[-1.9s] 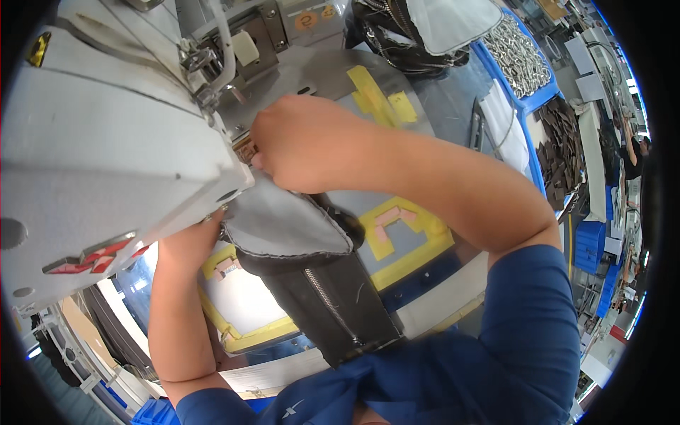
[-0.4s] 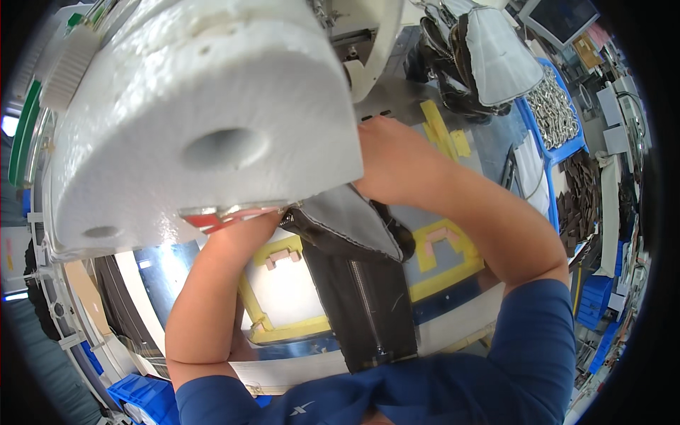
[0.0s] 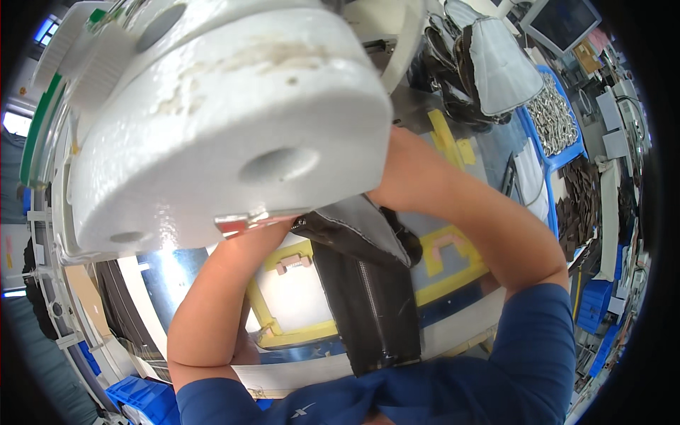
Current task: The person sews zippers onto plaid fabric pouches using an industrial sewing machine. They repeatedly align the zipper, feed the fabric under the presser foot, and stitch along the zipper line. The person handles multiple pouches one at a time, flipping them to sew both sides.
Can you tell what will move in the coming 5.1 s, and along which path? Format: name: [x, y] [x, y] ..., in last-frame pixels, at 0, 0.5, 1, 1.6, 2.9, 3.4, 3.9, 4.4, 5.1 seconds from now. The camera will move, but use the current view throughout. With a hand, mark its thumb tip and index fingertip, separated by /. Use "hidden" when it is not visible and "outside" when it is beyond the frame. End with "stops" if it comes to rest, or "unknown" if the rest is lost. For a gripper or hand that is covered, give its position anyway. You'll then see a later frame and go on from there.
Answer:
dark zippered pouch panel with plaid end: [362, 268] [361, 268] [368, 289] [370, 288] [374, 288] [373, 285] [396, 288] [258, 330] [535, 405]
left hand: [297, 198]/[297, 177] [296, 264]/[272, 235] [360, 289]/[343, 263] [328, 281]/[328, 263] [337, 285]/[351, 249] [350, 286]/[368, 254] [378, 284]/[389, 259] [83, 312]/[85, 297] outside
right hand: [350, 170]/[366, 167] [351, 167]/[364, 165] [363, 170]/[360, 166] [345, 180]/[335, 164] [355, 165]/[343, 150] [363, 159]/[368, 154] [373, 165]/[389, 161] [406, 349]/[409, 327] [511, 417]/[442, 388]

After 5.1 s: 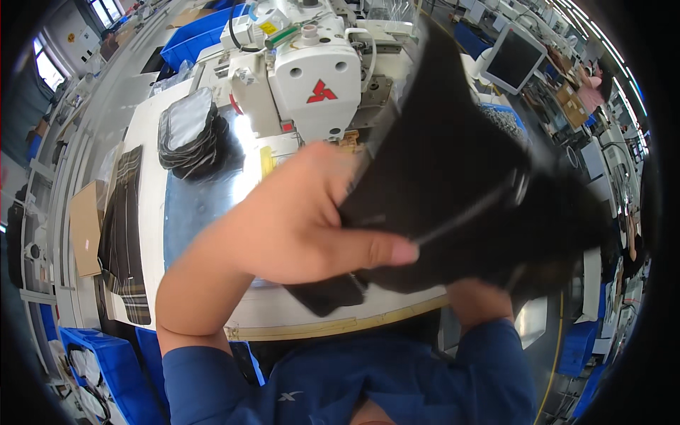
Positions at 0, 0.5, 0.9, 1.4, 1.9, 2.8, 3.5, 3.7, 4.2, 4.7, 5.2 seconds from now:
dark zippered pouch panel with plaid end: [467, 207] [340, 163] [333, 213] [349, 215] [366, 211] [360, 206] [359, 210] [359, 210] [346, 209] [353, 218] [340, 226]
left hand: [396, 255]/[399, 224] [326, 104]/[328, 71] [324, 148]/[325, 133] [347, 182]/[347, 159] [346, 237]/[364, 215] [334, 230]/[328, 202] [336, 251]/[354, 239] [335, 250]/[350, 235] [334, 248]/[351, 252] [324, 235]/[337, 228] [339, 255]/[351, 258]
right hand: [466, 257]/[397, 235] [355, 305]/[328, 270] [353, 261]/[350, 236] [361, 152]/[349, 140] [387, 227]/[365, 177] [358, 213]/[350, 185] [361, 224]/[348, 188] [361, 224]/[344, 184] [351, 217]/[338, 180] [372, 216]/[358, 167] [371, 230]/[366, 225]

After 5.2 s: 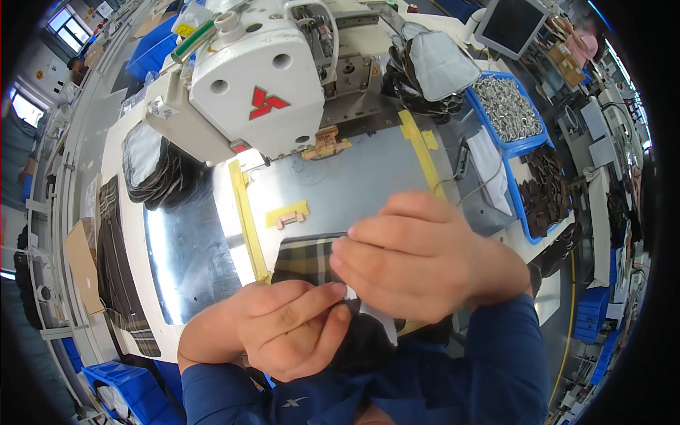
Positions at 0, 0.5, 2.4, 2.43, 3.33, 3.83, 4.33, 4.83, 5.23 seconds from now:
dark zippered pouch panel with plaid end: [324, 271] [347, 308] [343, 285] [343, 285] [344, 291] [336, 290] [353, 260] [355, 251] [355, 251]
left hand: [327, 302]/[341, 310] [319, 302]/[328, 297] [341, 274]/[325, 216] [341, 270]/[327, 221] [344, 265]/[346, 248] [344, 255]/[341, 242] [340, 173]/[336, 165] [337, 228]/[315, 174] [348, 240]/[330, 172]
right hand: [364, 271]/[356, 271] [357, 294]/[341, 279] [345, 249]/[344, 226] [346, 249]/[345, 228] [362, 265]/[365, 252] [361, 260]/[358, 248] [350, 176]/[349, 176] [346, 169]/[361, 169] [346, 170]/[360, 162]

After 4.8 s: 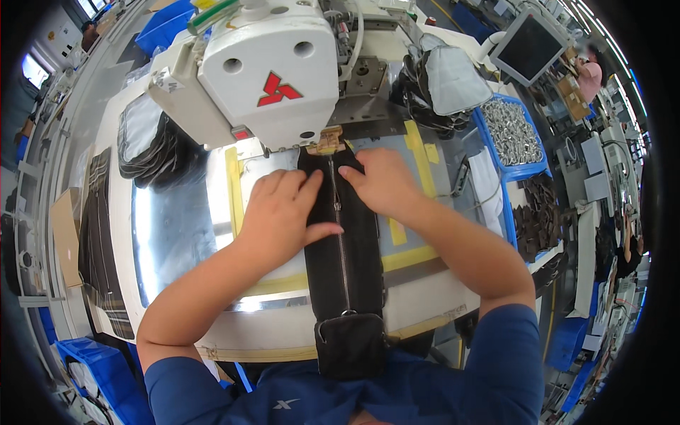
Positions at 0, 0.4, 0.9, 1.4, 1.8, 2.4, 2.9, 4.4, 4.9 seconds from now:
dark zippered pouch panel with plaid end: [343, 255] [344, 254] [342, 239] [342, 237] [343, 238] [334, 240] [334, 248] [346, 249] [346, 249]
small brown leather tab: hidden hidden hidden hidden hidden hidden [514, 217] [330, 170] [328, 169]
left hand: [329, 229]/[313, 171] [338, 243]/[329, 172] [338, 251]/[331, 176] [338, 254]/[330, 179] [339, 253]/[331, 177] [327, 248]/[318, 175] [329, 243]/[320, 173] [346, 244]/[345, 204] [346, 244]/[344, 206]
right hand: [344, 171]/[359, 173] [345, 172]/[359, 166] [338, 227]/[344, 187] [340, 225]/[345, 189] [340, 225]/[343, 185] [418, 182]/[424, 164] [514, 229]/[520, 217] [353, 187]/[342, 174] [347, 185]/[338, 171]

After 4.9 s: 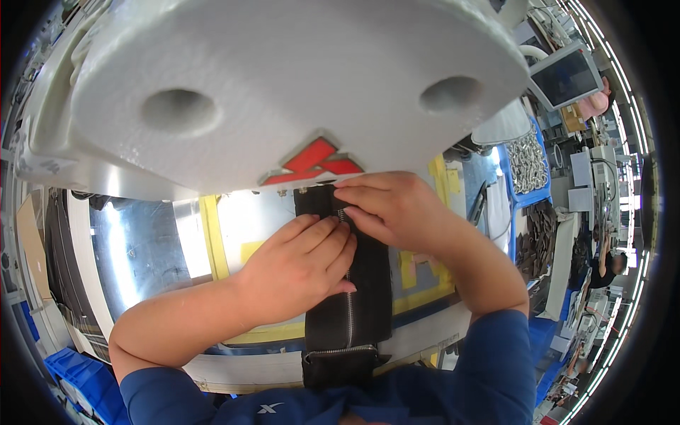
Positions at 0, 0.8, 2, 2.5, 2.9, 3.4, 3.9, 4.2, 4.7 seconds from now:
dark zippered pouch panel with plaid end: [350, 294] [346, 286] [319, 293] [320, 293] [322, 293] [339, 283] [339, 279] [343, 288] [349, 290]
small brown leather tab: [330, 192] [332, 193] [305, 195] [308, 193] [308, 194] hidden hidden hidden hidden
small silver metal ring: hidden hidden hidden hidden hidden hidden [512, 183] [519, 172] [342, 206]
left hand: [349, 285]/[349, 242] [332, 280]/[327, 210] [315, 276]/[299, 202] [318, 282]/[301, 197] [315, 280]/[301, 198] [324, 276]/[320, 201] [323, 268]/[321, 216] [329, 270]/[331, 224] [337, 271]/[335, 217]
right hand: [352, 215]/[343, 196] [363, 220]/[351, 208] [342, 210]/[334, 205] [341, 218]/[325, 196] [336, 225]/[322, 202] [382, 216]/[367, 197] [514, 189]/[511, 176] [520, 184]/[515, 169] [354, 207]/[355, 202]

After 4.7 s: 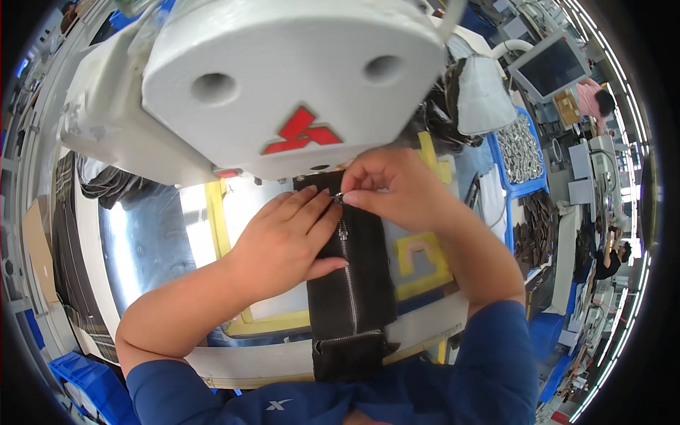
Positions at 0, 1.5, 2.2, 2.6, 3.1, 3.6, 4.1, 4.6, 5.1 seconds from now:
dark zippered pouch panel with plaid end: [348, 278] [347, 275] [349, 274] [346, 275] [325, 272] [325, 272] [323, 271] [323, 278] [323, 284]
left hand: [337, 260]/[333, 209] [338, 266]/[331, 196] [340, 262]/[331, 198] [332, 257]/[327, 193] [322, 246]/[307, 190] [318, 251]/[302, 192] [324, 249]/[305, 186] [325, 268]/[297, 189] [328, 268]/[297, 191]
right hand: [350, 198]/[351, 193] [361, 214]/[345, 185] [359, 204]/[346, 181] [352, 198]/[343, 179] [331, 193]/[325, 180] [332, 199]/[327, 191] [324, 216]/[324, 187] [317, 247]/[323, 185] [314, 242]/[320, 182]

